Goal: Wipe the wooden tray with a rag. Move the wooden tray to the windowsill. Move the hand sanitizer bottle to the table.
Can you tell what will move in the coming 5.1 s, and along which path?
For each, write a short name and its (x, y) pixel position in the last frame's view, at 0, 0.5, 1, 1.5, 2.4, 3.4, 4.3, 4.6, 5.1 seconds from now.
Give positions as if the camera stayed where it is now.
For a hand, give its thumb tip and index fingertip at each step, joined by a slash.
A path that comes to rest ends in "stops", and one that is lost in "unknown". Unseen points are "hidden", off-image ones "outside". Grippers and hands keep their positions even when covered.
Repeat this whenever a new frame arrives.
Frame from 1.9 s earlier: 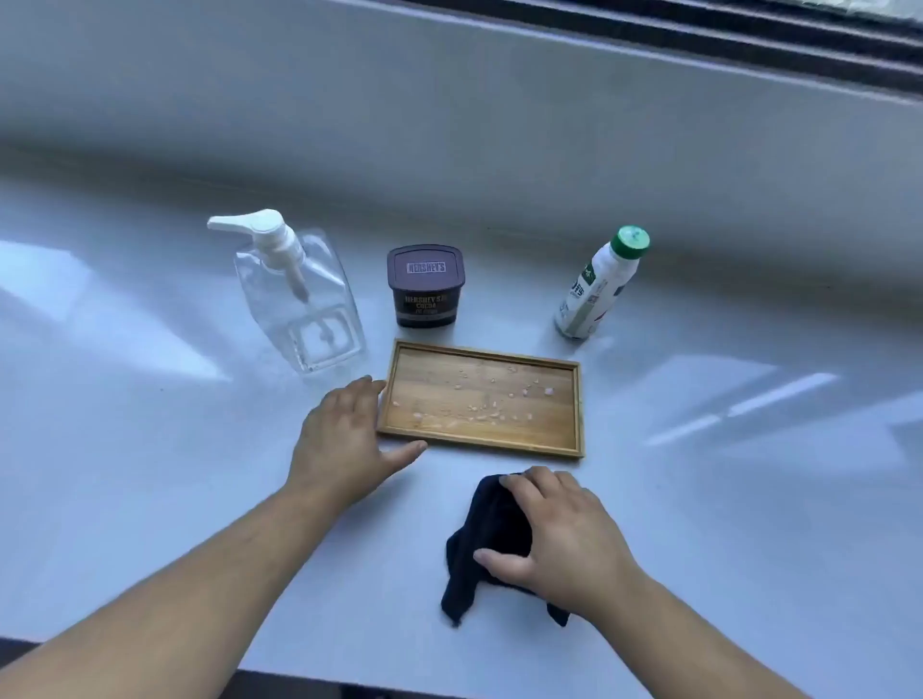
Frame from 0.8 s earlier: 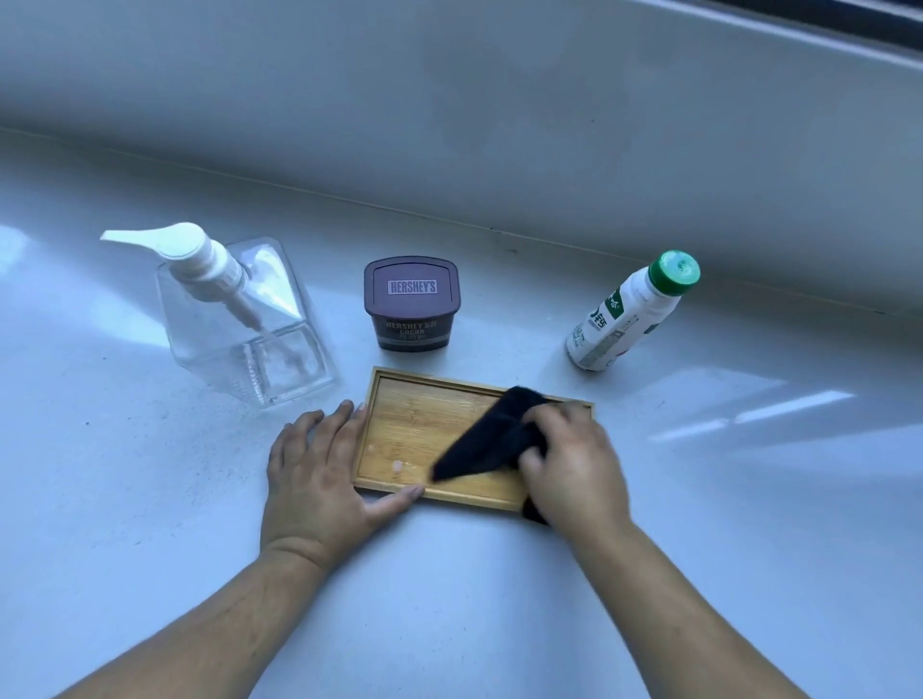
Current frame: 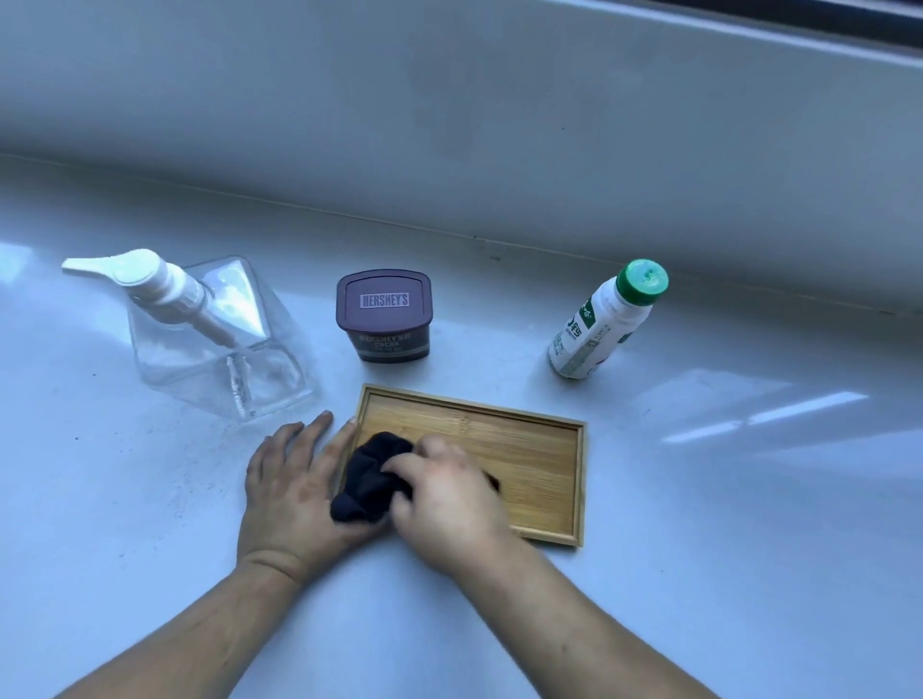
dark navy rag: (378, 476) (441, 439) (444, 545) (429, 619) stops
wooden tray: (476, 461) (476, 461) (476, 461) (518, 478) outside outside (831, 355) stops
left hand: (384, 514)/(348, 428) (397, 498)/(350, 430) (371, 490)/(353, 444) (430, 449)/(420, 403) (785, 457)/(758, 413) (872, 350)/(814, 297) outside outside (221, 376)/(151, 275)
right hand: (403, 492)/(386, 462) (470, 456)/(456, 429) (472, 610)/(451, 566) (659, 474)/(650, 472) outside outside (246, 598)/(309, 428) (265, 440)/(292, 366) (258, 395)/(281, 342)

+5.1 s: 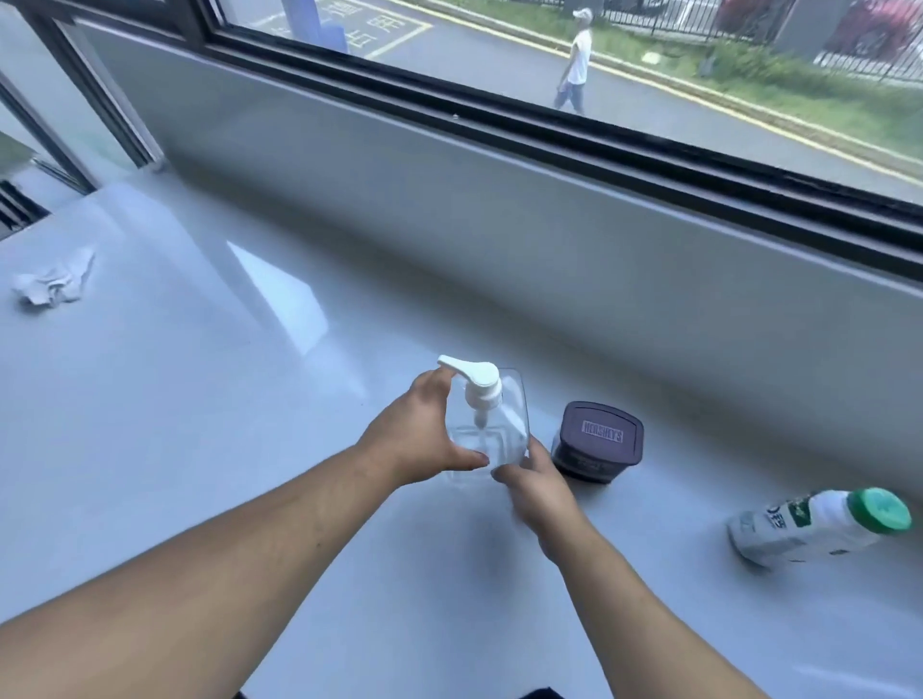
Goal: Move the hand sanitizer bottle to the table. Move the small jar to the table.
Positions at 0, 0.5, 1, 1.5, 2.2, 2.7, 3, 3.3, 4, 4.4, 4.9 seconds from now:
clear pump bottle: (487, 421) (141, 445) hidden hidden outside outside stops
left hand: (488, 457)/(461, 369) (97, 505)/(32, 371) unknown
right hand: (498, 477)/(508, 435) (210, 501)/(223, 449) unknown

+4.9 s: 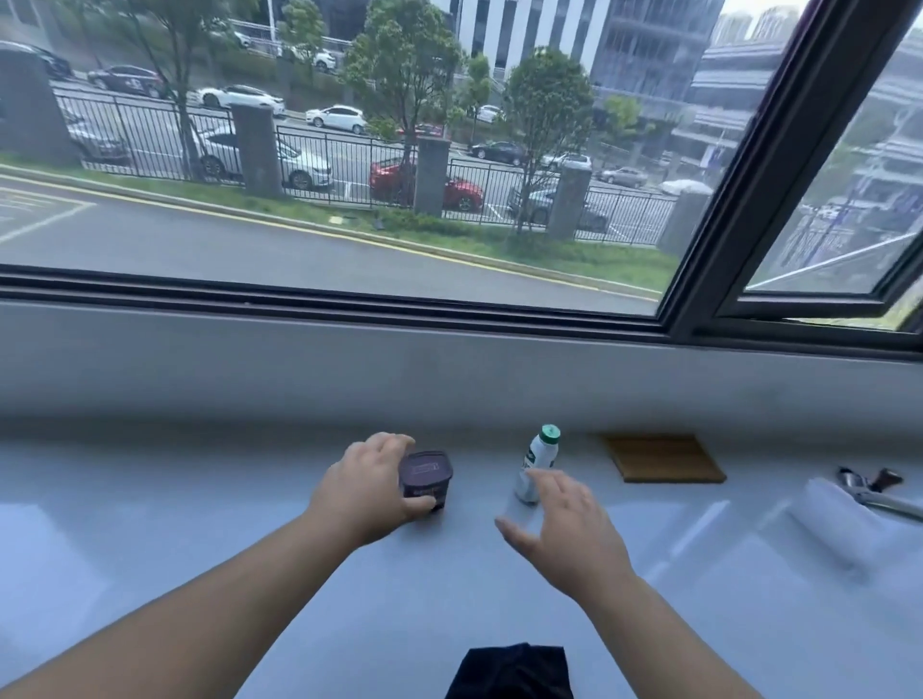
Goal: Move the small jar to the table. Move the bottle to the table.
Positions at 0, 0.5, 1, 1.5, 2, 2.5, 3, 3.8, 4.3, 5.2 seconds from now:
small purple Hershey's jar: (425, 478) (416, 490) (371, 501) outside hidden hidden hidden hidden hidden hidden
left hand: (436, 495)/(412, 435) (434, 482)/(410, 438) (414, 481)/(377, 463) outside unknown
right hand: (500, 515)/(526, 469) (457, 494)/(457, 476) (407, 488)/(401, 476) outside unknown

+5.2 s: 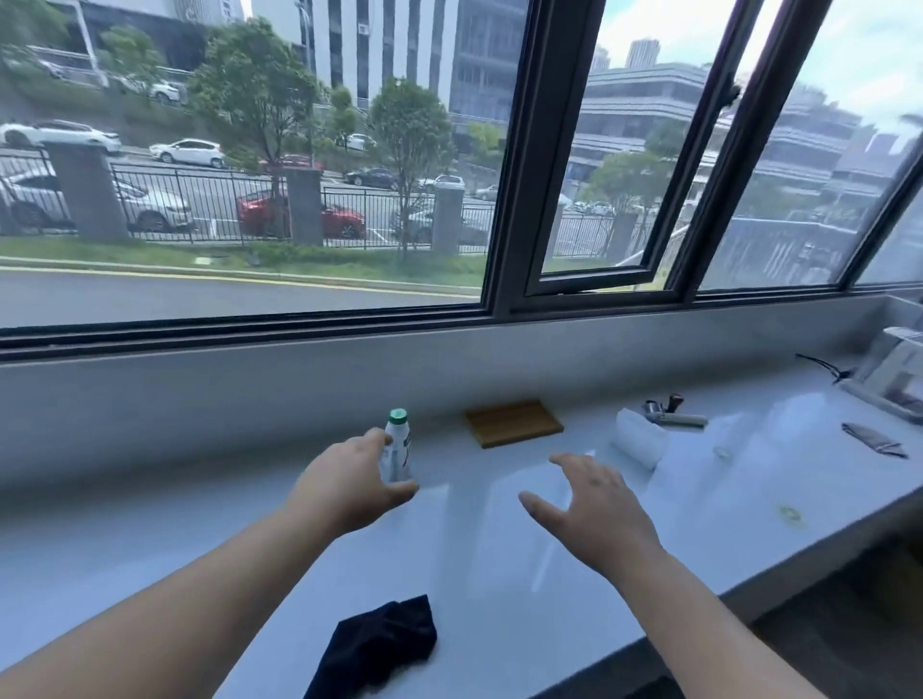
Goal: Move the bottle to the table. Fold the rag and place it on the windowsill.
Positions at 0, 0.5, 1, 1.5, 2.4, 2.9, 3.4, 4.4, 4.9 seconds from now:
white bottle with green cap: (397, 445) (397, 445) (397, 445) (368, 438) hidden hidden hidden hidden hidden
left hand: (418, 482)/(389, 440) (389, 434)/(365, 403) (423, 429)/(384, 420) (386, 428)/(368, 420) unknown
right hand: (529, 491)/(554, 455) (456, 451)/(477, 432) (424, 439)/(426, 444) (377, 449)/(376, 454) unknown

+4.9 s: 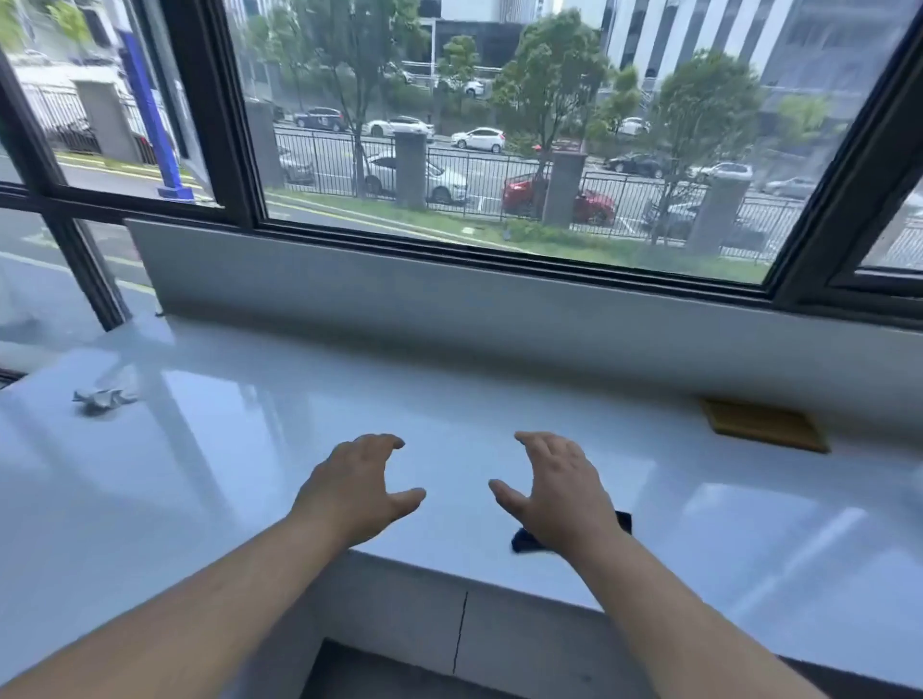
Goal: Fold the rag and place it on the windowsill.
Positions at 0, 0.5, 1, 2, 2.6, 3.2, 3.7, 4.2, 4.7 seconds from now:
dark navy rag: (531, 540) (570, 536) (564, 552) (568, 354) (539, 353) (546, 342) (574, 375) (571, 392) (578, 397)
left hand: (425, 485)/(403, 437) (591, 521)/(576, 491) (561, 498)/(566, 502) (607, 239)/(609, 246) (569, 258)/(574, 271) (559, 250)/(565, 261) (540, 319)/(538, 314) (569, 310)/(561, 314) (601, 312)/(605, 311)
right hand: (495, 480)/(519, 433) (628, 526)/(636, 511) (635, 528)/(630, 532) (595, 326)/(569, 329) (617, 330)/(576, 342) (609, 312)/(590, 319) (644, 321)/(641, 311) (637, 330)/(630, 335) (611, 337)/(599, 325)

